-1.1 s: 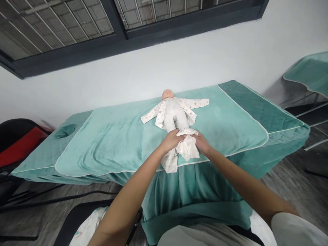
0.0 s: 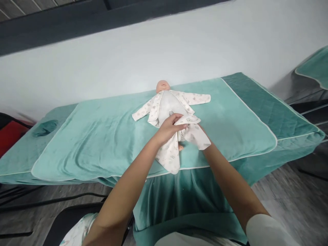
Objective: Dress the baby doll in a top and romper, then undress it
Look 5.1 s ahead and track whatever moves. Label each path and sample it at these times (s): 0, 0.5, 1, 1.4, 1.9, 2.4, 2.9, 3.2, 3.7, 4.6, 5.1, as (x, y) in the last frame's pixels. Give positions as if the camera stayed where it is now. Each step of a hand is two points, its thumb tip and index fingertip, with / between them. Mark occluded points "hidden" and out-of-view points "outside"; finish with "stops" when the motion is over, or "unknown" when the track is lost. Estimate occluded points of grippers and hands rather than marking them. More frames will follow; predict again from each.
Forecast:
white printed baby romper pants: (179, 139) (177, 136) (172, 132) (170, 131) (172, 125) (173, 126) (175, 125) (178, 128) (182, 135) (181, 141) (180, 139)
left hand: (186, 126)/(185, 119) (176, 118)/(176, 112) (172, 117)/(170, 113) (168, 112)/(165, 111) (171, 114)/(168, 114) (175, 113)/(172, 113) (172, 112)/(169, 111) (174, 121)/(172, 121) (183, 138)/(181, 139) (174, 149)/(175, 151) (172, 143)/(173, 141)
right hand: (185, 123)/(182, 123) (187, 120)/(186, 116) (184, 115)/(184, 111) (167, 116)/(166, 113) (168, 107)/(169, 107) (169, 111)/(167, 111) (173, 121)/(167, 119) (172, 120)/(167, 120) (175, 124)/(172, 127) (175, 130)/(173, 131) (174, 129)/(174, 130)

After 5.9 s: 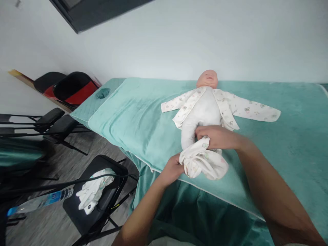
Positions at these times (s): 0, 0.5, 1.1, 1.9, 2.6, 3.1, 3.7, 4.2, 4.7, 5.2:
white printed baby romper pants: (203, 160) (197, 156) (194, 149) (195, 146) (196, 143) stops
left hand: (195, 167)/(194, 166) (182, 149)/(178, 147) (181, 128)/(181, 126) (178, 132)/(177, 138) (180, 127)/(180, 129) (176, 118)/(177, 125) (184, 117)/(183, 113) (185, 115)/(185, 111) (188, 118)/(185, 109) (184, 111)/(183, 106)
right hand: (199, 145)/(203, 145) (197, 144)/(199, 142) (196, 137)/(198, 138) (198, 130)/(201, 131) (195, 129)/(201, 129) (196, 128)/(202, 127) (218, 110)/(219, 105) (223, 110)/(221, 108) stops

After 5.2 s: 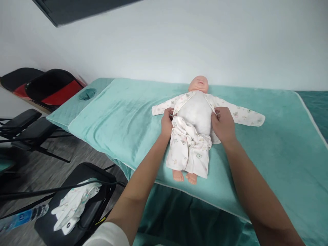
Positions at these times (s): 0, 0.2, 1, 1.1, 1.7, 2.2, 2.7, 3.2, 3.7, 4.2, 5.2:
left hand: (176, 115)/(175, 111) (175, 113)/(174, 107) (163, 111)/(160, 109) (161, 110)/(158, 109) (160, 113)/(158, 112) (175, 118)/(180, 109) (171, 109)/(168, 100) (170, 113)/(172, 112) (178, 135)/(175, 130) (175, 137)/(171, 136) (177, 139)/(176, 136)
right hand: (214, 114)/(214, 112) (214, 113)/(214, 112) (243, 110)/(244, 110) (243, 112)/(244, 112) (238, 110)/(236, 109) (220, 113)/(223, 103) (218, 113)/(223, 104) (203, 121)/(207, 126) (192, 143)/(197, 139) (195, 145)/(203, 141) (197, 129)/(202, 128)

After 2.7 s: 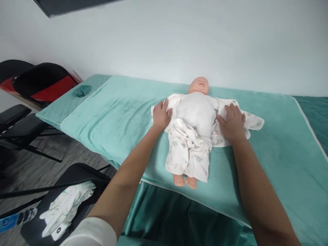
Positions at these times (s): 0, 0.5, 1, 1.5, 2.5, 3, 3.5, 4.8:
left hand: (171, 110)/(168, 101) (170, 114)/(172, 113) (178, 137)/(175, 131) (175, 139)/(171, 138) (177, 142)/(176, 138) (176, 132)/(171, 132) (173, 125)/(170, 128) (175, 134)/(171, 130)
right hand: (219, 115)/(223, 107) (205, 124)/(208, 129) (193, 146)/(198, 142) (196, 148)/(204, 145) (198, 132)/(203, 130) (208, 127)/(210, 127) (216, 120)/(219, 119) (211, 138)/(211, 134)

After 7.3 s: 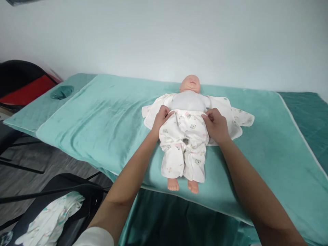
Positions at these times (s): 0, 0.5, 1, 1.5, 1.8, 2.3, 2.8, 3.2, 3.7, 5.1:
left hand: (175, 113)/(168, 115) (175, 110)/(175, 111) (177, 101)/(176, 103) (179, 99)/(176, 101) (177, 97)/(176, 99) (178, 103)/(182, 98) (171, 112)/(173, 111) (173, 116)/(172, 115) (173, 117)/(172, 116) (173, 118)/(172, 118)
right hand: (202, 115)/(206, 118) (201, 113)/(203, 115) (201, 104)/(204, 107) (198, 101)/(204, 104) (202, 98)/(207, 102) (201, 102)/(197, 100) (206, 110)/(202, 109) (204, 115)/(210, 122) (202, 117)/(207, 122) (206, 122)/(210, 122)

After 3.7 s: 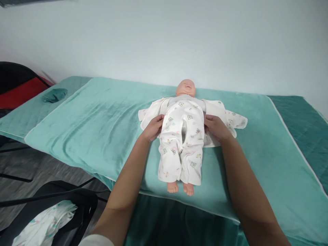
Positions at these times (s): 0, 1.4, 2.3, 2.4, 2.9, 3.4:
right hand: (198, 120)/(203, 125) (202, 125)/(205, 125) (193, 121)/(194, 113) (193, 121)/(195, 113) (193, 119)/(193, 113) (191, 122)/(191, 117)

